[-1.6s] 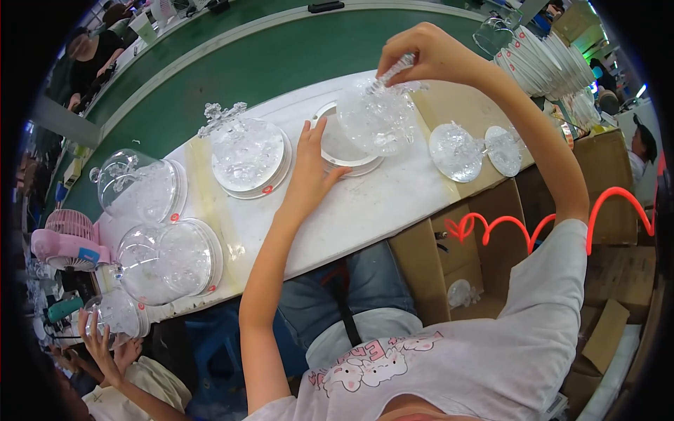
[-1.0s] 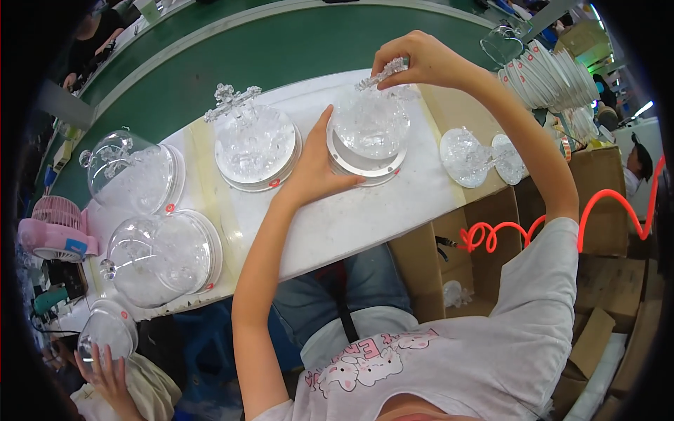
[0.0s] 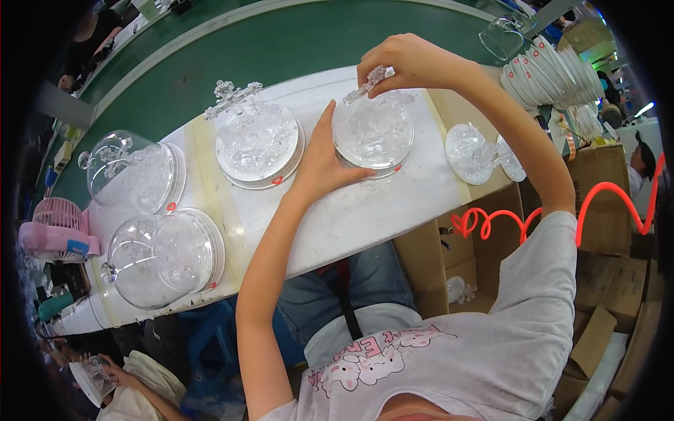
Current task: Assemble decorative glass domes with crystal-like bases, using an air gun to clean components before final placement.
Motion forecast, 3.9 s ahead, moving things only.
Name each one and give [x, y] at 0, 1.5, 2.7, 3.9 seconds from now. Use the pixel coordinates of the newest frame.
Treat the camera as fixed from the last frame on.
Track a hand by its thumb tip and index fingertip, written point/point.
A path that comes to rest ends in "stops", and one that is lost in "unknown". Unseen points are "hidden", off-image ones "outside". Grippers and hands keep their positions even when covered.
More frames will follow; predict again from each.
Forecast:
crystal cross ornament on disc: [373, 126] [341, 100] [351, 89] [351, 89]
white round ring base: [372, 143] [341, 119] [356, 106] [356, 106]
crystal cross ornament on disc: [471, 154] [471, 154] [471, 154] [439, 170]
white round ring base: hidden hidden [398, 137] [322, 215]
left hand: [372, 175]/[330, 103] [338, 166]/[333, 137] [457, 192]/[421, 117] [324, 264]/[274, 210]
right hand: [373, 92]/[367, 81] [382, 119]/[387, 66] [438, 213]/[439, 201] [458, 158]/[447, 140]

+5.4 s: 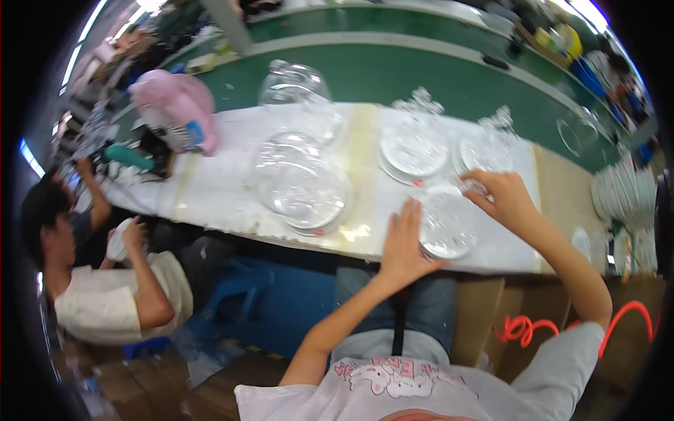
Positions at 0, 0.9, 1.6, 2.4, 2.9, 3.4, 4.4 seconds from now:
crystal cross ornament on disc: [484, 149] [484, 149] [458, 130] stops
white round ring base: [484, 163] [484, 163] [452, 145] stops
crystal cross ornament on disc: [449, 219] [447, 217] [423, 209] [429, 197] stops
white round ring base: [445, 228] [444, 227] [420, 220] [426, 207] stops
white round ring base: hidden hidden hidden hidden [628, 171] [634, 158] [524, 211]
left hand: [441, 261]/[414, 204] [440, 258]/[410, 201] [423, 248]/[383, 200] [418, 249]/[372, 201] [411, 237]/[369, 203] [412, 243]/[374, 213] [499, 234]/[514, 221]
right hand: [466, 194]/[465, 180] [515, 199]/[537, 162] [465, 173]/[485, 136] [576, 244]/[582, 227] [625, 178]/[630, 182] [637, 161]/[639, 161] [601, 233]/[603, 215]

